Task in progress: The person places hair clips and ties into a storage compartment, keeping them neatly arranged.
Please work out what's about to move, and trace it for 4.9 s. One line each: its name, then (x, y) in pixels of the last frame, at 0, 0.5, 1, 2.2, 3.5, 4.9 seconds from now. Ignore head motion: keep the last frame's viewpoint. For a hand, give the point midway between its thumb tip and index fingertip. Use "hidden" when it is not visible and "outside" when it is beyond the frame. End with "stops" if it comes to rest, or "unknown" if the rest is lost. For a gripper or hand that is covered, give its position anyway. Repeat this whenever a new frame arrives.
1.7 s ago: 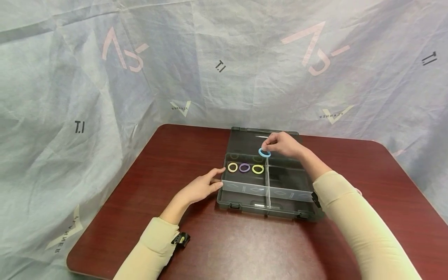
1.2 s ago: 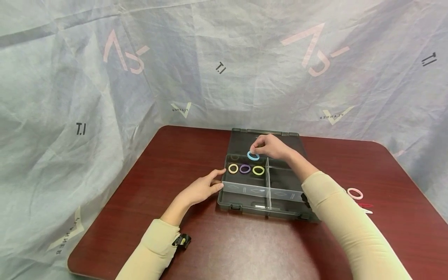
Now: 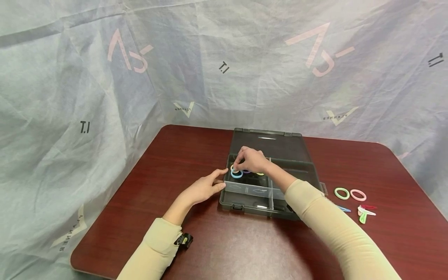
right hand: (237, 169) (236, 174) (236, 172) (285, 154) (340, 185) (341, 186)

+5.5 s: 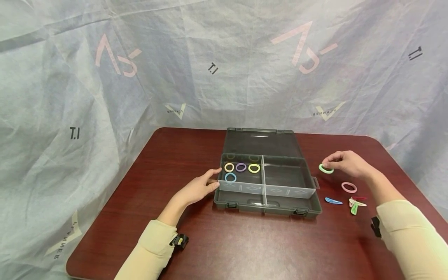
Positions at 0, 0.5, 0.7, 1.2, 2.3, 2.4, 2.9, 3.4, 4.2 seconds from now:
green hair tie: (326, 168) (308, 155) (298, 151) (276, 151) (247, 159) (245, 162) (242, 170) (242, 174) (243, 175)
right hand: (326, 165) (308, 152) (298, 149) (276, 148) (247, 157) (246, 159) (242, 167) stops

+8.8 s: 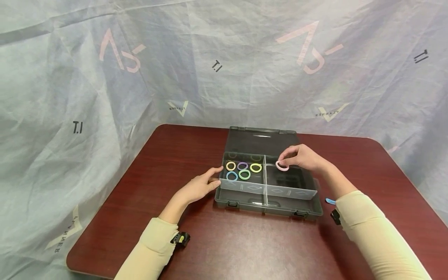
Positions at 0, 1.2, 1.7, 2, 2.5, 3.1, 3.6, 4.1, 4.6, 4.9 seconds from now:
pink hair tie: (282, 165) (262, 169) (263, 168) (261, 166) (259, 164) (259, 171) (258, 175) (256, 178) stops
right hand: (282, 163) (262, 168) (263, 167) (262, 165) (260, 164) (259, 170) (258, 172) (259, 174) (260, 170) (268, 162)

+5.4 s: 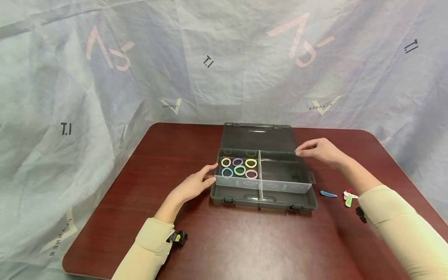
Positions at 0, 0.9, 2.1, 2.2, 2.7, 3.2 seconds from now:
red hair clip: (350, 191) (350, 191) (340, 177) (336, 174) (305, 157) (282, 160)
right hand: (299, 154) (351, 188) (340, 177) (335, 174) (304, 157) (282, 159)

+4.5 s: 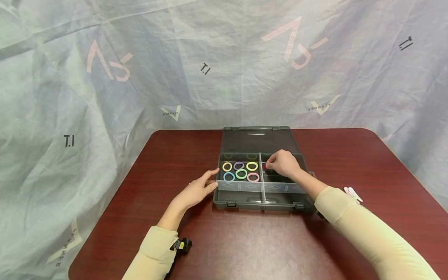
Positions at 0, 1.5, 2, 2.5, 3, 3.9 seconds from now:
white hair clip: (356, 194) (356, 194) (356, 194) (354, 192) (334, 180) (298, 160)

